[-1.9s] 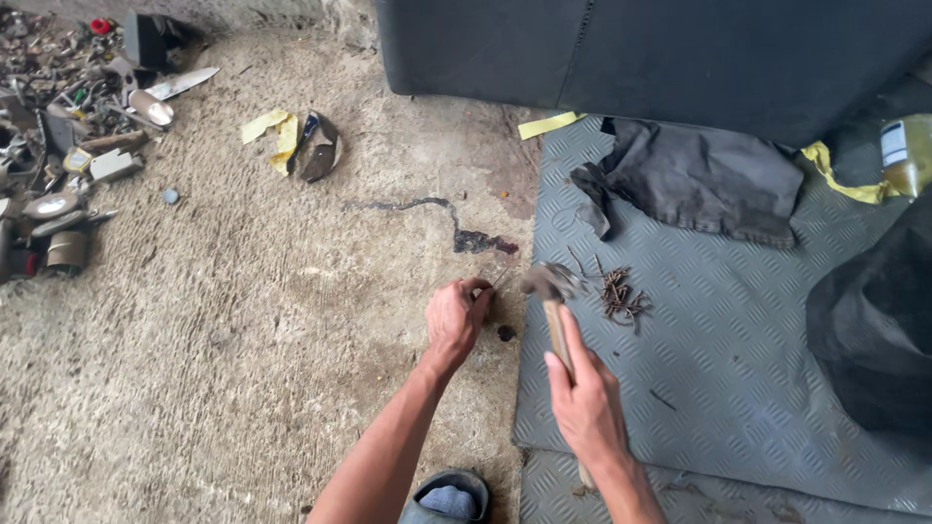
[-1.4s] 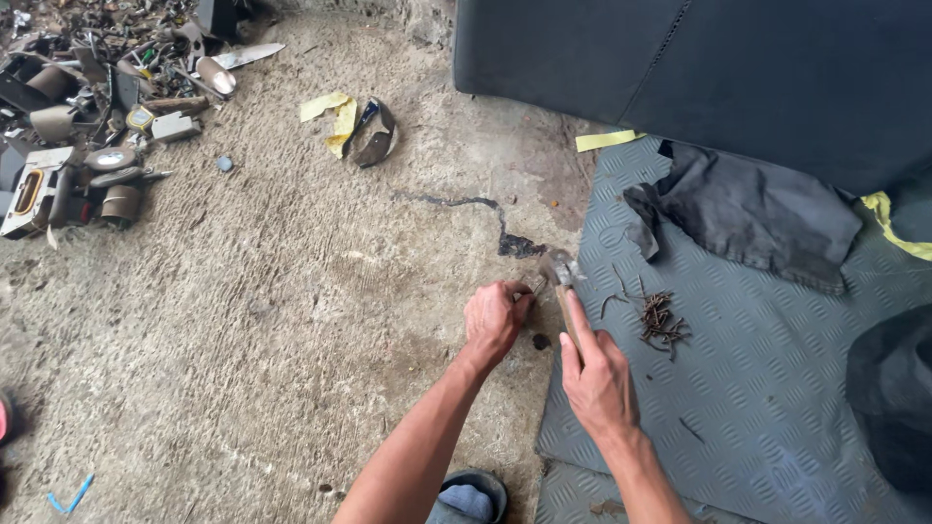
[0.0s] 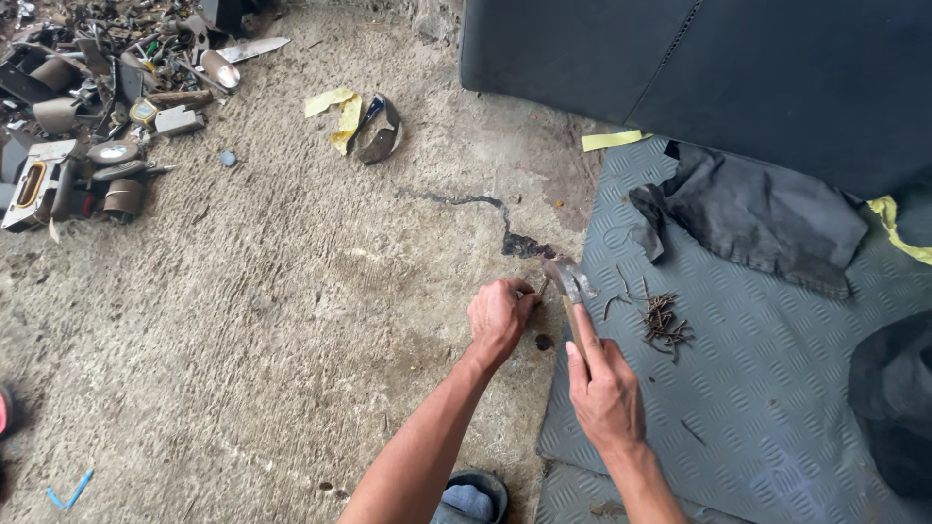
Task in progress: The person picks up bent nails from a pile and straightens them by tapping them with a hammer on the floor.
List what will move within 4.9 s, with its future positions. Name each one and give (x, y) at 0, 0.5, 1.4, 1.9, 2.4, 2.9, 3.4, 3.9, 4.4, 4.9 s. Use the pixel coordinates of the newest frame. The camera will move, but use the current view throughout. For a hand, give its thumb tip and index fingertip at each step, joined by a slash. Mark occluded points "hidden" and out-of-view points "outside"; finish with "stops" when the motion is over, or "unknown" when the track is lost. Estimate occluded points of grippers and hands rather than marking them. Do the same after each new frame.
right hand: (569, 349)/(581, 303) (569, 352)/(584, 306) (570, 347)/(583, 304) (578, 341)/(592, 297) (582, 339)/(598, 295) (569, 354)/(583, 309) (567, 350)/(581, 308) (571, 354)/(584, 309) (584, 347)/(610, 306) (566, 345)/(580, 302)

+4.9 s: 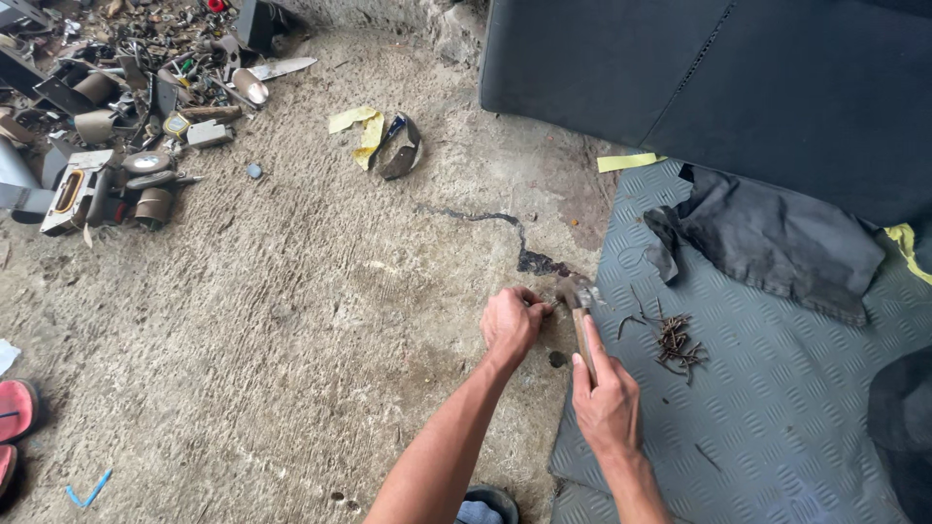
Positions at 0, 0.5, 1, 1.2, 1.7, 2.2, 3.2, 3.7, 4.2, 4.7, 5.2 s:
claw hammer with wooden handle: (580, 319) (583, 317) (710, 444) (755, 485) (738, 471) stops
rusty bent nail: (555, 306) (557, 299) (556, 304) (568, 311) (614, 336) (640, 327) (625, 343) hidden hidden hidden hidden
left hand: (549, 307)/(542, 305) (549, 304)/(540, 303) (556, 308)/(553, 301) (567, 317)/(564, 314) (610, 333)/(620, 337) (655, 332)/(654, 340) (618, 347)/(608, 353) (610, 335)/(604, 331) (663, 350)/(653, 343) (654, 332)/(653, 321) (660, 343)/(653, 335)
right hand: (577, 356)/(592, 313) (575, 357)/(597, 317) (681, 469)/(728, 452) (718, 510)/(768, 500) (712, 488)/(754, 493) stops

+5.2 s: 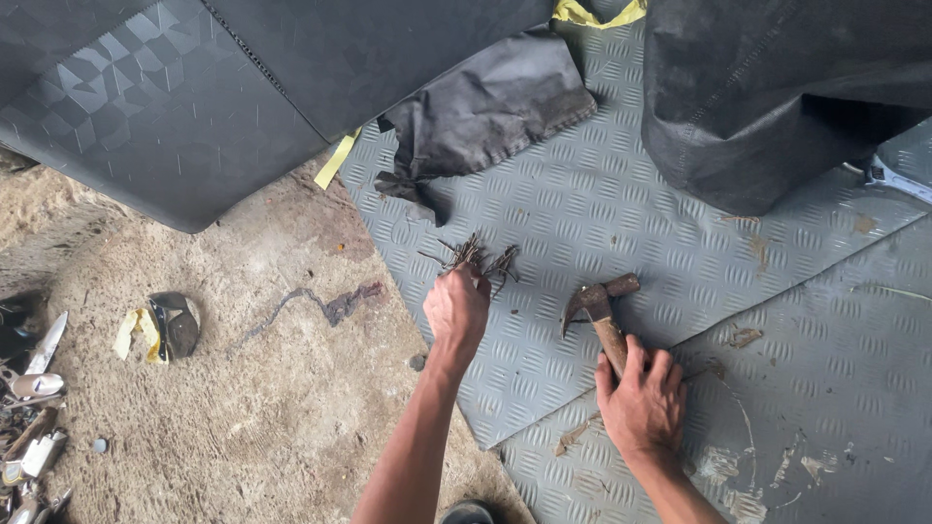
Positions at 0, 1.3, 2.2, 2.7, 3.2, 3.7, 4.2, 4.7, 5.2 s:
claw hammer with wooden handle: (606, 329) (629, 328) (372, 340) (369, 332) (376, 346) (372, 345) (533, 332) (632, 327) (624, 320)
left hand: (483, 279)/(476, 276) (378, 333)/(377, 326) (382, 335)/(380, 326) (382, 336)/(381, 327) (382, 338)/(380, 329) (385, 336)/(380, 330) (381, 336)/(379, 328) (374, 343)/(374, 339) (373, 326)/(372, 328)
right hand: (601, 361)/(631, 338) (627, 372)/(657, 366) (398, 372)/(378, 331) (399, 372)/(378, 330) (401, 377)/(380, 337) (400, 376)/(378, 337) (543, 383)/(562, 349) (637, 368)/(666, 356) (620, 355)/(657, 340)

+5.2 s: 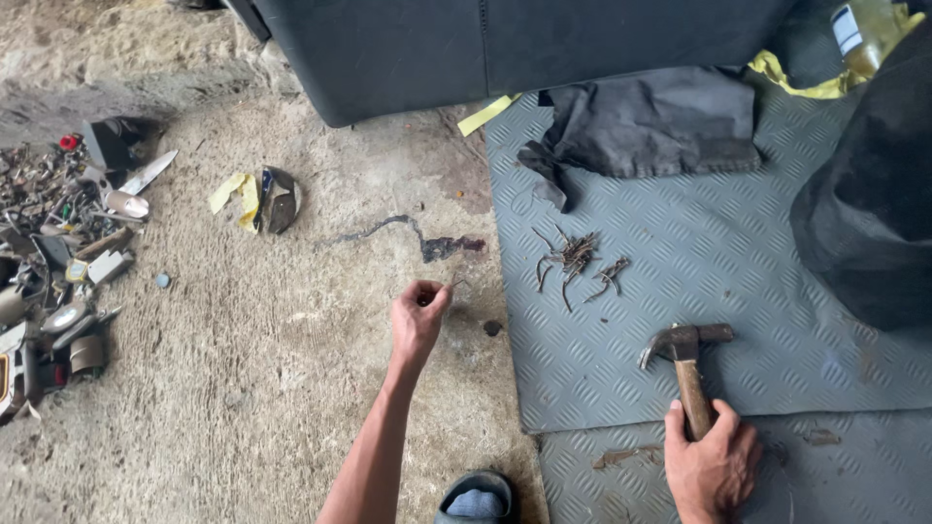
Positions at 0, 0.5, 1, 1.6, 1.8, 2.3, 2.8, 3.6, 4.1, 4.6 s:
rusty bent nail: (453, 279) (451, 252) (513, 263) hidden hidden hidden hidden hidden hidden hidden
left hand: (447, 291)/(442, 292) (443, 250)/(443, 252) (509, 252)/(515, 261) (546, 275)/(546, 268) (541, 271)/(538, 260) (545, 272)/(540, 268) (557, 274)/(551, 266) (569, 256)/(580, 256) (585, 252)/(582, 249) (588, 242)/(576, 238)

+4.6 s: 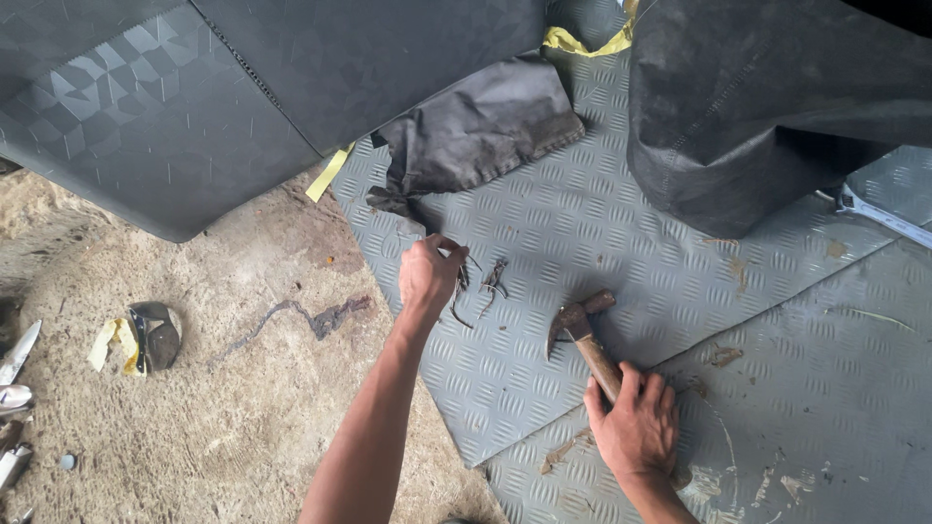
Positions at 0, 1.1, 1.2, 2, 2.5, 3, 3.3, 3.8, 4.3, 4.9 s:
claw hammer with wooden handle: (588, 348) (595, 345) (595, 344) (536, 347) (343, 366) (354, 365) (340, 369) (351, 370) (355, 357) (361, 364)
rusty bent nail: (470, 259) (369, 328) (361, 339) (373, 339) (370, 349) (369, 342) stops
left hand: (465, 250)/(455, 249) (356, 321)/(349, 322) (348, 336)/(341, 336) (360, 355)/(363, 345) (371, 353)/(365, 348) (372, 351)/(366, 346) stops
right hand: (591, 383)/(625, 367) (598, 379)/(632, 361) (596, 378)/(631, 360) (541, 391)/(549, 365) (366, 401)/(345, 358) (374, 398)/(357, 354) (361, 403)/(343, 361) (374, 399)/(353, 359) (380, 393)/(365, 350) (377, 395)/(367, 352)

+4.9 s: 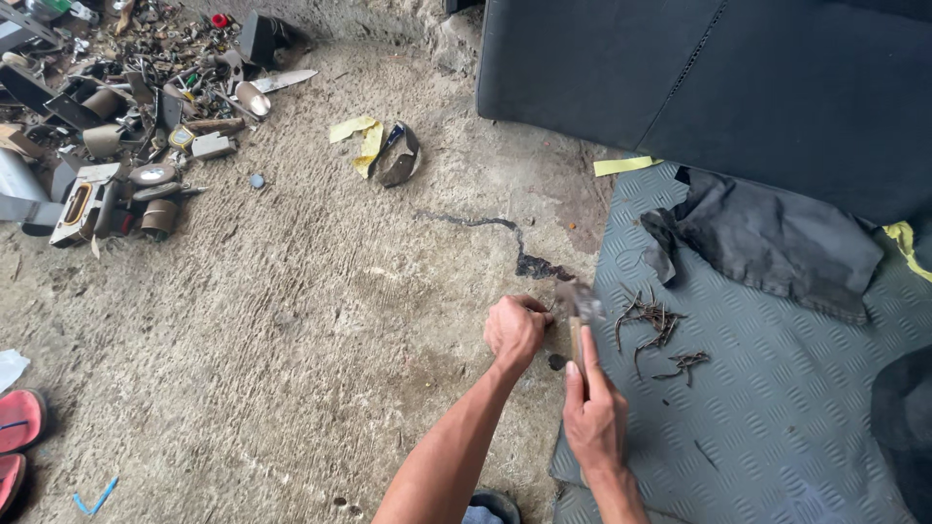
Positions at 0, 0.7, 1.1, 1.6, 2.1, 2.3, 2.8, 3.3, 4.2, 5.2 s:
claw hammer with wooden handle: (577, 329) (586, 322) (587, 316) (570, 328) (580, 320) (578, 318) (590, 313) (580, 317) stops

